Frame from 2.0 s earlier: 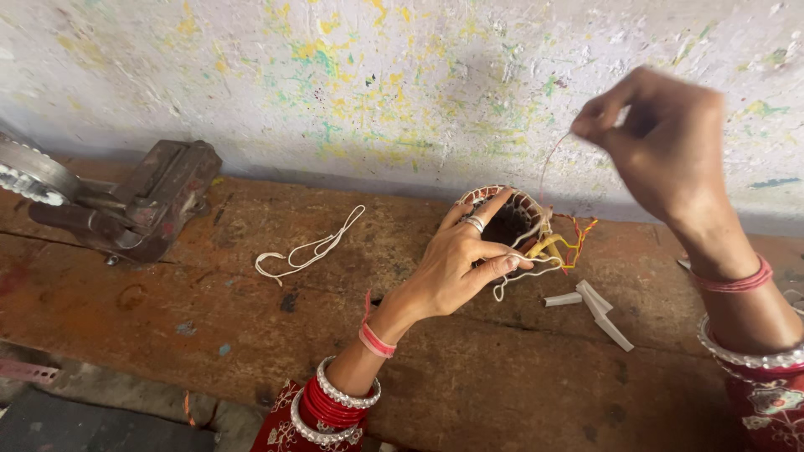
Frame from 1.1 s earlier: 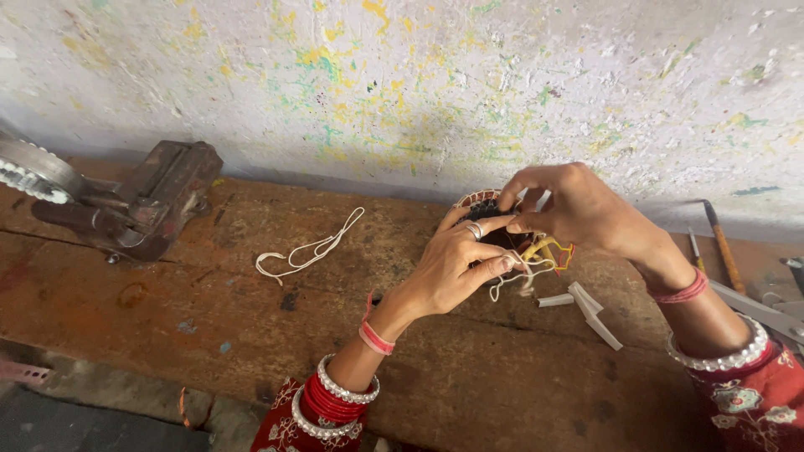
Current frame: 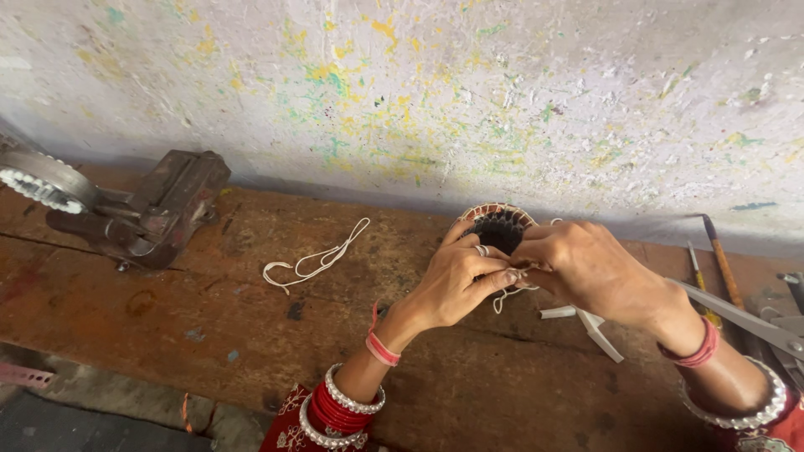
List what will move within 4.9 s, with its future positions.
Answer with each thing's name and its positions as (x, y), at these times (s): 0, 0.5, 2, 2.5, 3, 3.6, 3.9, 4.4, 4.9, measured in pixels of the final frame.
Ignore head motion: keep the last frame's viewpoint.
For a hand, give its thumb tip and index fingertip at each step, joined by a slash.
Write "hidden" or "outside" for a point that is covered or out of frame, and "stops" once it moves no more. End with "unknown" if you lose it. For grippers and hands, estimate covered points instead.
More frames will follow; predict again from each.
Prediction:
white lacing thread: (509, 291) (509, 285) (511, 262) (495, 262) (512, 267) (514, 256) (513, 257) (513, 257) (521, 255)
right hand: (520, 282)/(509, 262) (528, 261)/(513, 247) (528, 247)/(524, 238) (519, 245)/(503, 235) (532, 245)/(515, 243) (538, 250)/(524, 242) (533, 245)/(526, 239) (537, 250)/(531, 243) (551, 245)/(535, 239)

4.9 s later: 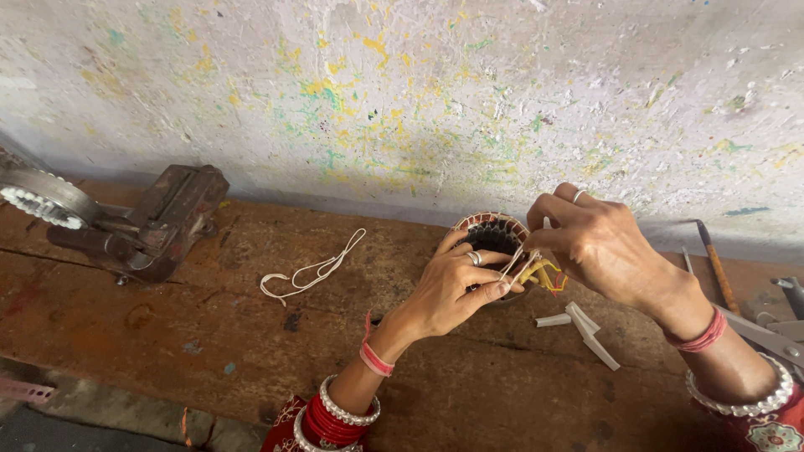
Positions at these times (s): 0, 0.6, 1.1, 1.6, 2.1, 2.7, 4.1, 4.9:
white lacing thread: (518, 264) (513, 255) (522, 250) (533, 269) (538, 275) (521, 261) (513, 278) (515, 286)
left hand: (506, 288)/(518, 291) (506, 285)/(514, 292) (508, 286)/(517, 292) (506, 281)/(519, 289) stops
right hand: (547, 253)/(531, 247) (529, 235)/(526, 230) (553, 221)/(548, 215) (573, 224)/(564, 216) (583, 238)/(578, 240) (554, 236)/(556, 230) (535, 300)/(536, 262) (523, 301)/(516, 288)

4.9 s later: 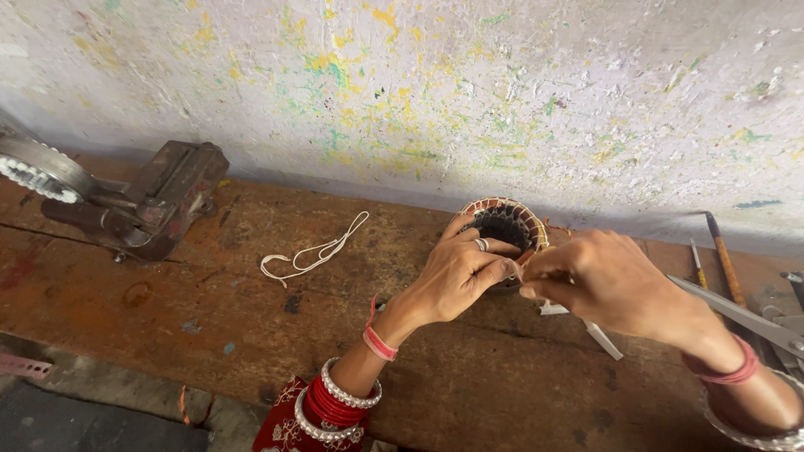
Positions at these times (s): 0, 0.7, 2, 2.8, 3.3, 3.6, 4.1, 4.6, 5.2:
white lacing thread: (518, 274) (515, 270) (517, 265) (514, 262) (506, 265) (512, 264) (507, 261) (505, 263) (513, 260)
left hand: (510, 264)/(515, 274) (514, 268)/(522, 279) (508, 280)/(514, 275) (504, 277)/(510, 272) (497, 262)/(494, 261) (498, 267)/(494, 266) (483, 261)/(487, 259) (493, 259)/(488, 253) (516, 260)/(511, 260)
right hand: (526, 289)/(519, 276) (566, 268)/(545, 273) (535, 274)/(523, 258) (527, 272)/(518, 257) stops

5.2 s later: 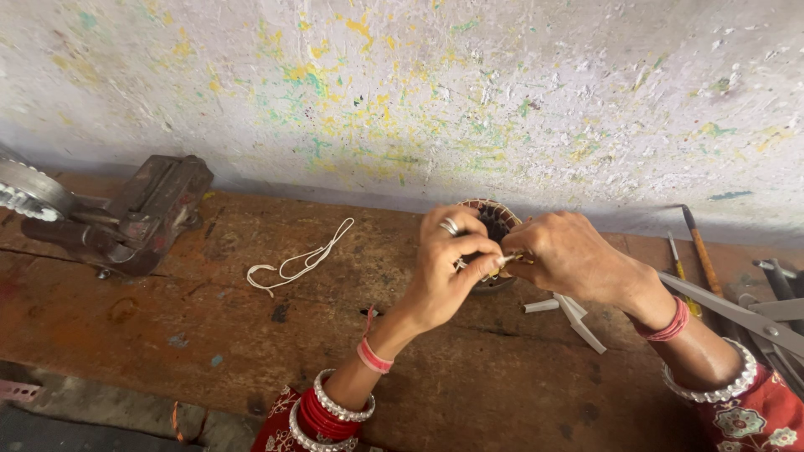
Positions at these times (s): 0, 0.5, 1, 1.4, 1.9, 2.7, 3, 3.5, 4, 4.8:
white lacing thread: (500, 260) (490, 267) (500, 264) (504, 269) (488, 267) (491, 265) (492, 266) (497, 264) (507, 287) (487, 276)
left hand: (502, 260)/(498, 260) (488, 275)/(492, 249) (494, 277)/(486, 269) (506, 289)/(499, 285) (479, 286)/(474, 268) (486, 279)/(485, 265) (488, 285)/(480, 271) (493, 279)/(483, 271) (497, 276)/(488, 268) (494, 278)/(485, 263)
right hand: (513, 269)/(504, 257) (522, 268)/(502, 255) (511, 272)/(500, 256) (515, 273)/(508, 263) (512, 270)/(499, 253) (514, 269)/(498, 252) (511, 270)/(498, 252) (523, 266)/(509, 236) (528, 307)/(522, 301) (476, 313)/(492, 321)

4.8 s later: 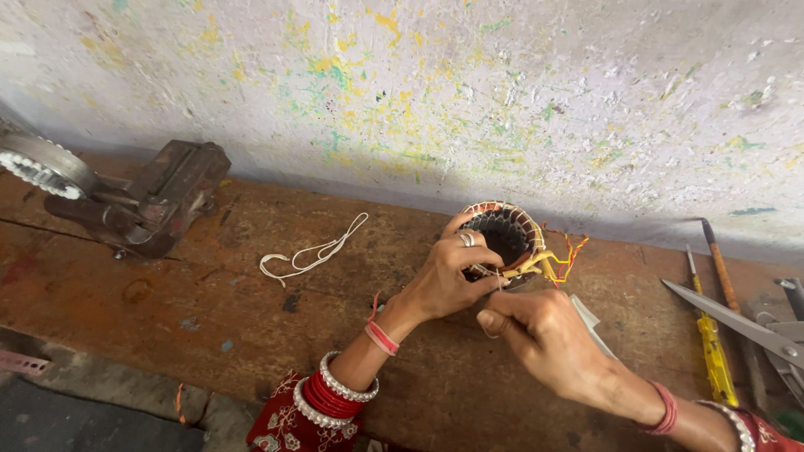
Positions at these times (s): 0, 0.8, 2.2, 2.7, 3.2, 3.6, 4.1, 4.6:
white lacing thread: (498, 279) (517, 252) (524, 245) (528, 242) (586, 242) (648, 204) (554, 261) (545, 267)
right hand: (484, 316)/(500, 324) (526, 212)/(529, 237) (551, 184)/(548, 213) (551, 182)/(542, 206) (687, 222)/(677, 230) (723, 114)/(718, 116) (637, 218)/(614, 215) (592, 250)/(545, 207)

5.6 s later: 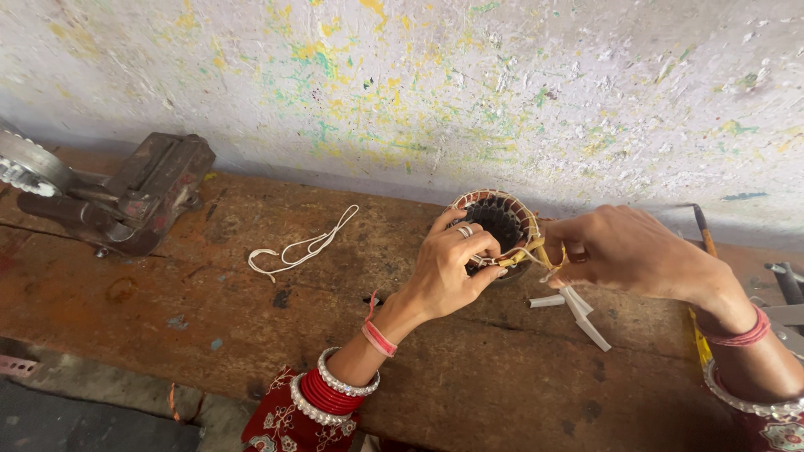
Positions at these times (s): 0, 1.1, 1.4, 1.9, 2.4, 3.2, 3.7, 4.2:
white lacing thread: (534, 260) (526, 258) (515, 255) (508, 258) (508, 259) (508, 258) (502, 258) (499, 259)
right hand: (548, 285)/(567, 272) (548, 289)/(532, 279) (531, 293)/(525, 279) (520, 289)/(518, 278) (522, 288)/(518, 279) (525, 280)/(520, 276) (516, 283)/(516, 272) (519, 273)/(520, 269)

